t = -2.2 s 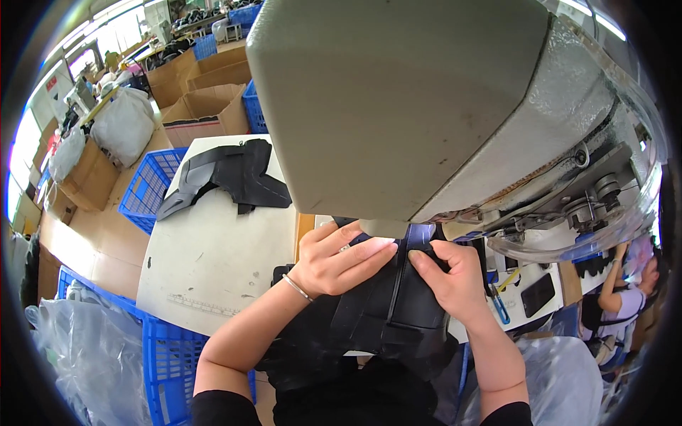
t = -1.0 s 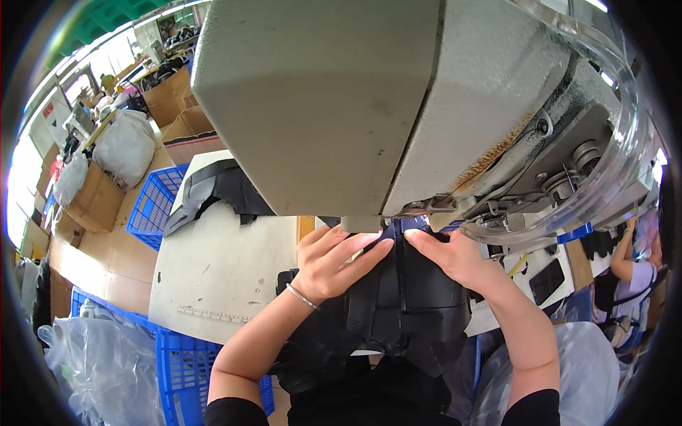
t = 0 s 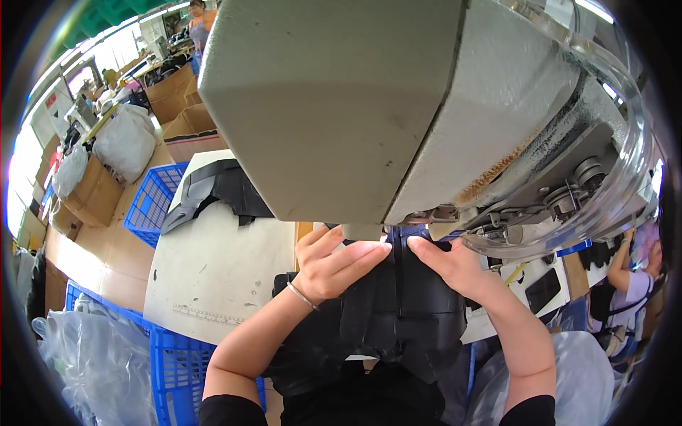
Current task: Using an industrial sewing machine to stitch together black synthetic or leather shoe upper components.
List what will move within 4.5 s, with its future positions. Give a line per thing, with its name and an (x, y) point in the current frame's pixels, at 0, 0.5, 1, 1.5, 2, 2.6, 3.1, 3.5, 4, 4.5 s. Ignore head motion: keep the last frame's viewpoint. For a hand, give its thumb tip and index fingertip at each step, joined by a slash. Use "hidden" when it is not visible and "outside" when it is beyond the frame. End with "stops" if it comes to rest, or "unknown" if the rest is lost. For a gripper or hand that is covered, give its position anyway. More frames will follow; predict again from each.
black leather boot upper with zipper: (400, 285) (402, 279) (402, 277) (402, 272) (412, 270) (416, 267) (417, 270) (411, 275) stops
left hand: (371, 254)/(386, 244) (363, 258)/(382, 241) (364, 256)/(380, 240) (358, 291)/(377, 274) (373, 298)/(380, 285) (414, 278)/(401, 245) (410, 266)/(409, 253) (368, 307)/(390, 294) (372, 264)/(388, 253) (376, 260)/(387, 254)
right hand: (417, 248)/(417, 230) (418, 243)/(421, 233) (415, 237)/(418, 228) (445, 285)/(455, 280) (405, 306)/(402, 299) (424, 308)/(431, 285) (412, 306)/(416, 281) (409, 306)/(415, 290) (409, 311)/(415, 298) (410, 313)/(414, 300)

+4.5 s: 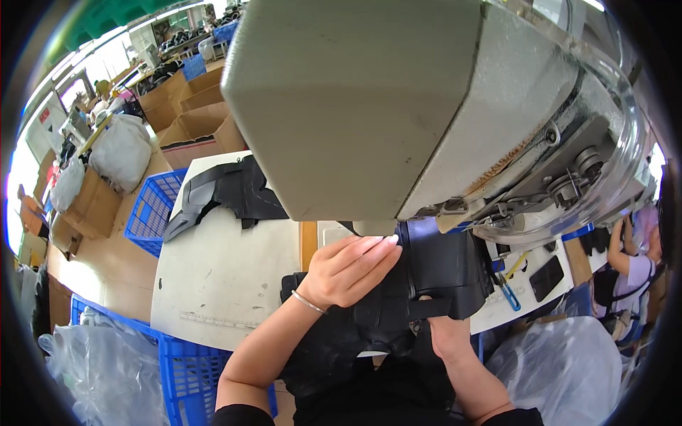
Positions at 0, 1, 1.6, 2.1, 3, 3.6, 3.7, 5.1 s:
black leather boot upper with zipper: (416, 272) (417, 276) (415, 268) (415, 267) (418, 259) (416, 259) (416, 258) (419, 252)
right hand: (418, 306)/(422, 293) (417, 307)/(422, 290) (412, 303)/(421, 284) (412, 294)/(414, 282) (414, 289)/(418, 272) (415, 284)/(416, 275) (414, 284)/(416, 275) (419, 265)/(419, 252)

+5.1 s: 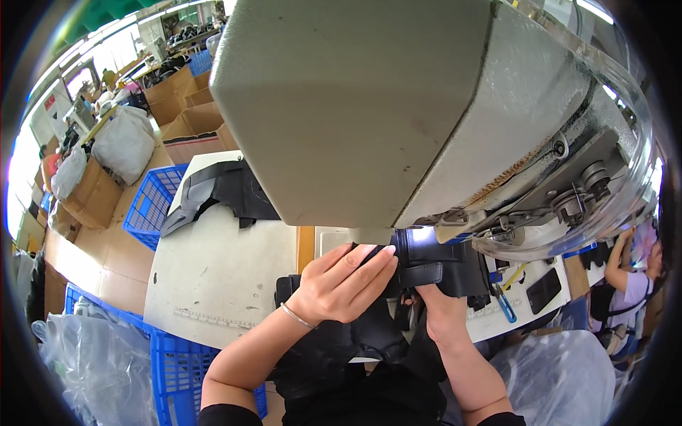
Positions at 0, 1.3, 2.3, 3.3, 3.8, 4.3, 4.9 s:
black leather boot upper with zipper: (416, 260) (413, 251) (412, 242) (408, 240) (409, 242) (405, 236) (400, 234)
left hand: (375, 269)/(387, 259) (370, 267)/(387, 248) (373, 253)/(384, 240) (385, 261)/(392, 249) (383, 254)/(392, 251) (378, 246)/(389, 239) (375, 245)/(382, 239)
right hand: (415, 273)/(416, 260) (411, 263)/(409, 255) (414, 254)/(412, 252) (411, 268)/(410, 265) (413, 265)/(412, 262) (411, 251)/(411, 247) (421, 247)/(411, 234)

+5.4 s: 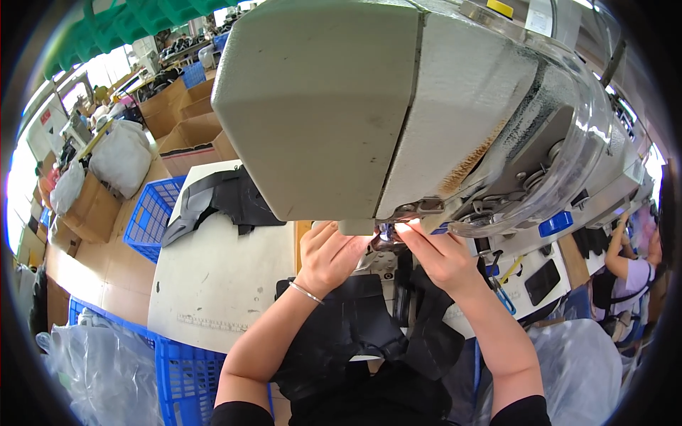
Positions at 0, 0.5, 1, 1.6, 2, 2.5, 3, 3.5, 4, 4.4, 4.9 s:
black leather boot upper with zipper: (388, 230) (353, 228) (299, 247) (291, 306) (301, 302) (302, 302) (322, 301) (310, 305) (296, 315) (314, 301) (324, 300)
left hand: (365, 236)/(367, 234) (352, 225)/(353, 213) (342, 320)/(336, 303) (328, 316)/(323, 301) (310, 310)/(301, 290) (326, 319)/(327, 304) (339, 325)/(339, 309) (321, 321)/(321, 309) (312, 318)/(320, 309) (363, 362)/(331, 309) (356, 368)/(327, 298)
right hand: (410, 235)/(406, 229) (411, 234)/(406, 227) (350, 273)/(343, 263) (349, 288)/(382, 271) (384, 284)/(385, 279) (357, 286)/(357, 256) (377, 301)/(376, 294) (375, 340)/(384, 338) (363, 349)/(376, 328) (359, 353)/(358, 346) (356, 355)/(357, 351)

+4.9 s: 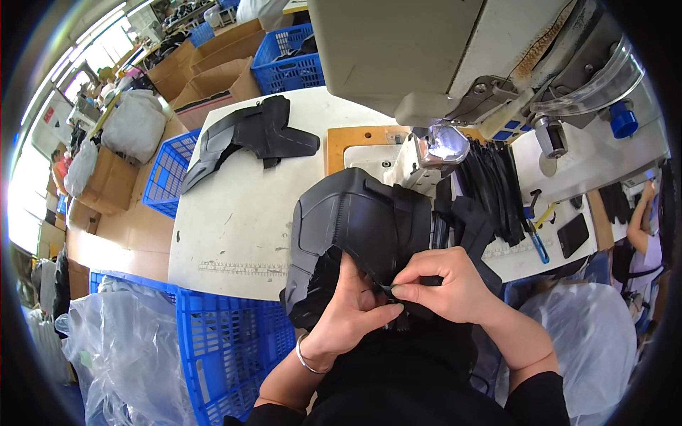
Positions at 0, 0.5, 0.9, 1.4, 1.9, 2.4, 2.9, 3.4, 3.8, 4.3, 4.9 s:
black leather boot upper with zipper: (362, 229) (359, 240) (234, 91) (249, 93) stops
black leather boot panel: (368, 249) (368, 249) (368, 249) (368, 249) (368, 249) (388, 255) (397, 251) (394, 220) (401, 212) (389, 215) (393, 208)
black zipper strip: hidden hidden hidden hidden hidden (464, 211) (483, 204) (443, 221) (448, 223) (441, 217) (441, 217)
left hand: (395, 307)/(364, 228) (358, 270)/(354, 240) (227, 127)/(224, 135) (275, 145)/(262, 159) (394, 237)/(395, 202) (389, 226)/(387, 213) (402, 234)/(402, 219) (415, 182)/(400, 169) (422, 176)/(407, 156) (409, 161)/(417, 153) (424, 138)/(420, 129)
right hand: (398, 292)/(398, 287) (391, 318)/(388, 312) (442, 285)/(433, 277) (469, 171)/(471, 159) (506, 145)/(503, 136) (479, 220)/(461, 209) (499, 184)/(484, 186) (437, 187)/(440, 208) (440, 188)/(442, 208) (439, 171)/(446, 199) (438, 171)/(444, 196)

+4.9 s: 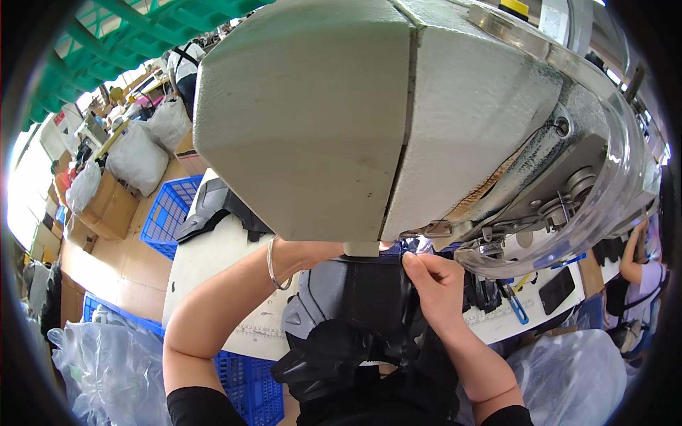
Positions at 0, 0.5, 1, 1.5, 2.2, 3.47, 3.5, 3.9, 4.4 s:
black zipper strip: (408, 298) (405, 295) (410, 294) (414, 292) (407, 302) (412, 318) stops
left hand: (388, 234)/(389, 219) (382, 239)/(384, 226) (382, 249)/(382, 232) (390, 257)/(393, 229) (389, 254)/(387, 224) (375, 293)/(393, 263) (375, 294)/(393, 263) (376, 292)/(391, 265) (381, 284)/(393, 258)
right hand: (406, 256)/(413, 278) (404, 254)/(416, 278) (409, 252)/(422, 253) (425, 237)/(429, 232) (410, 272)/(414, 245) (412, 269)/(415, 236) (412, 269)/(415, 236) (411, 270)/(413, 238) (411, 261)/(411, 230)

